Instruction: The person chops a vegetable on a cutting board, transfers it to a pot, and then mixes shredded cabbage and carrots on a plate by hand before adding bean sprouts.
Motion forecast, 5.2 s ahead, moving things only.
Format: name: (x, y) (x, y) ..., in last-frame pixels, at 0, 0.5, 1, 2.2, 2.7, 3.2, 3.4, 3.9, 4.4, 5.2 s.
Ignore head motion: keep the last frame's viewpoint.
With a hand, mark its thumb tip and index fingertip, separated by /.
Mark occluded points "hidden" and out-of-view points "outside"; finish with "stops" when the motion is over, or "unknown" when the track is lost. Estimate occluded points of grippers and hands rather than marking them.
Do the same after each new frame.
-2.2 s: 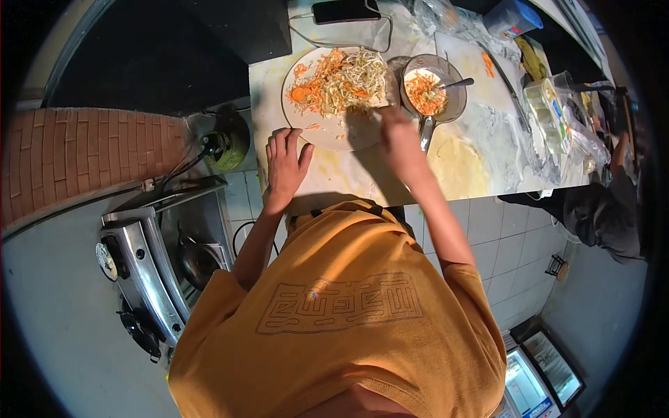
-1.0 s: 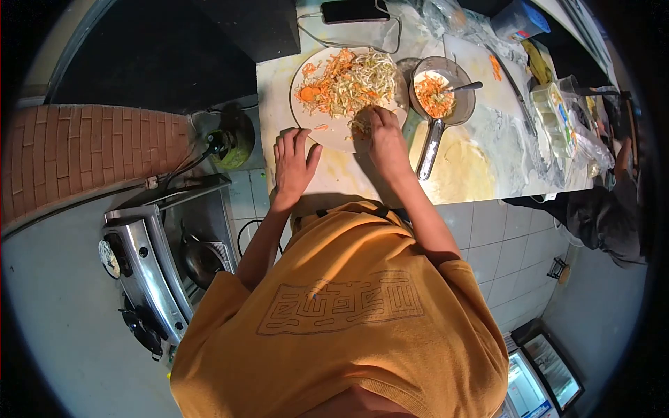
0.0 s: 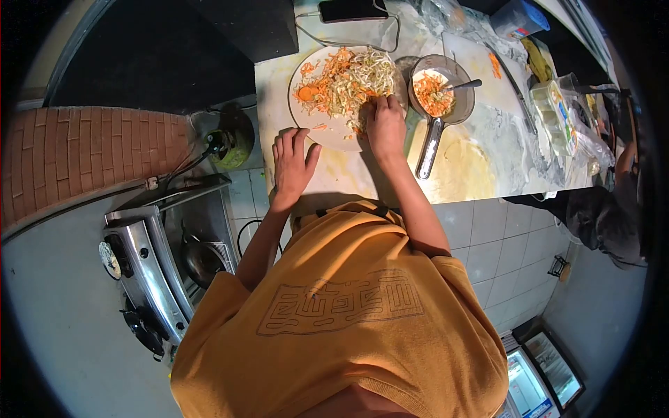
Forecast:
right hand: (372, 103)/(378, 103) (358, 126)/(348, 110) (370, 129)/(366, 107) (374, 128)/(362, 102) (361, 113)/(362, 107) (361, 119)/(363, 111) (357, 116)/(359, 110) (362, 118)/(362, 111) (365, 122)/(368, 112) (328, 122)/(320, 110)

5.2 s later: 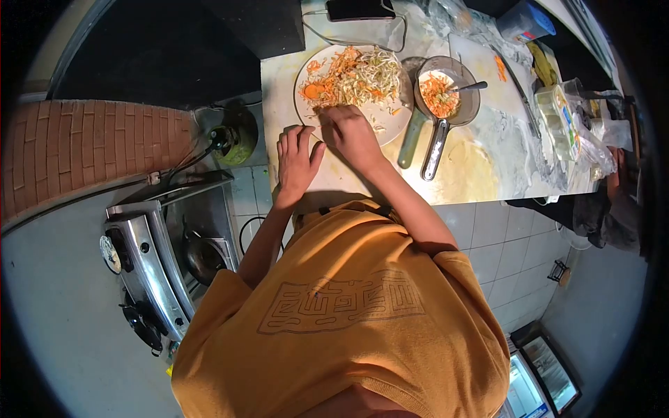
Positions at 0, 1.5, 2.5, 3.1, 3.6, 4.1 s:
right hand: (334, 120)/(326, 108) (358, 125)/(357, 116) (358, 146)/(351, 131) (393, 132)/(387, 116) (377, 128)/(378, 121) (380, 129)/(385, 123)

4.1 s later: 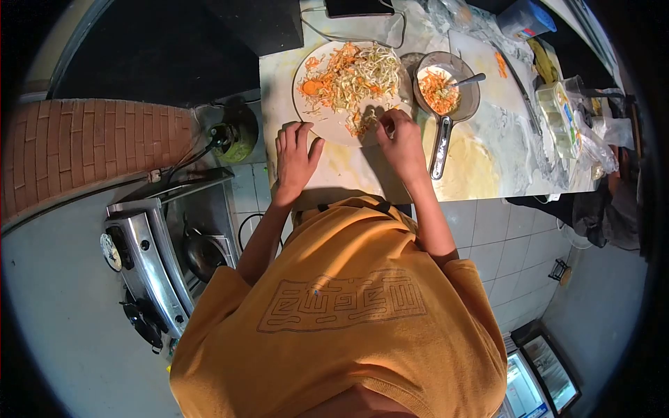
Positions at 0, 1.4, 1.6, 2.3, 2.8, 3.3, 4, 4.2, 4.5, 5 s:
right hand: (379, 125)/(384, 118) (402, 113)/(404, 111) (377, 113)/(378, 113) (393, 142)/(389, 129) (371, 129)/(370, 121) (383, 125)/(382, 121) (373, 124)/(370, 118) (370, 123)/(369, 117) (373, 119)/(372, 115) (377, 111)/(375, 113)

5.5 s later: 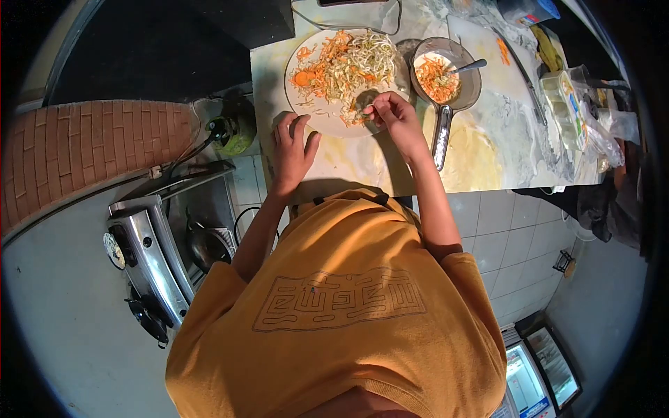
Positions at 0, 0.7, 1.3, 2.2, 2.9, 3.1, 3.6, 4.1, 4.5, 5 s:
left hand: (318, 134)/(308, 114) (317, 133)/(307, 114) (317, 133)/(307, 115) (316, 133)/(304, 111) (316, 133)/(305, 112) (316, 132)/(305, 112) (322, 131)/(309, 109) (379, 103)/(384, 100) (373, 104)/(378, 91) (290, 107)/(290, 98)
right hand: (375, 99)/(369, 101) (379, 73)/(370, 72) (375, 79)/(365, 77) (386, 109)/(384, 101) (382, 97)/(379, 98) (387, 95)/(382, 96) (397, 101)/(391, 103) (395, 106)/(384, 106) (398, 106)/(387, 106) (344, 109)/(332, 103)

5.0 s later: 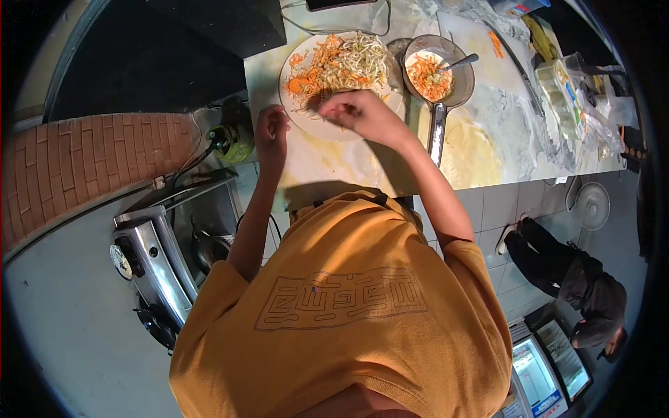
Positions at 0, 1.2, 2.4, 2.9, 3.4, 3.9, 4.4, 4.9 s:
left hand: (285, 114)/(284, 105) (294, 131)/(289, 118) (311, 134)/(305, 119) stops
right hand: (337, 114)/(325, 109) (372, 125)/(372, 116) (384, 119)/(381, 106) (388, 112)/(380, 96) (351, 118)/(346, 103) (350, 131)/(340, 116) (356, 133)/(348, 120) (360, 122)/(352, 111)

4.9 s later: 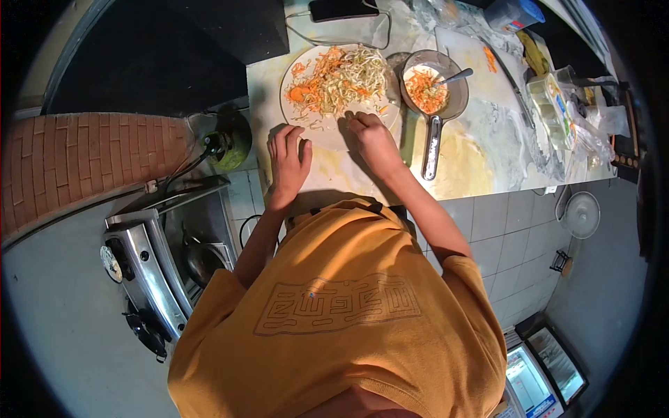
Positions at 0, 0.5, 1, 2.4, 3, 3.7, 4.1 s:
small saucepan with metal handle: (434, 88) (434, 88) (434, 88) (425, 39) stops
large round plate of shredded vegetables: (340, 96) (340, 96) (340, 96) (342, 96) (345, 114) stops
handful of bean sprouts and shredded carrot: (352, 121) (434, 86) hidden hidden hidden hidden hidden
left hand: (308, 141)/(302, 126) (306, 141)/(298, 127) (285, 130)/(275, 120) (294, 131)/(281, 118) (297, 146)/(286, 133) stops
right hand: (359, 132)/(351, 122) (443, 91)/(435, 80) (459, 100)/(452, 84) (446, 64)/(454, 57) (363, 103)/(351, 80) (384, 79)/(372, 72) (378, 109)/(366, 77)

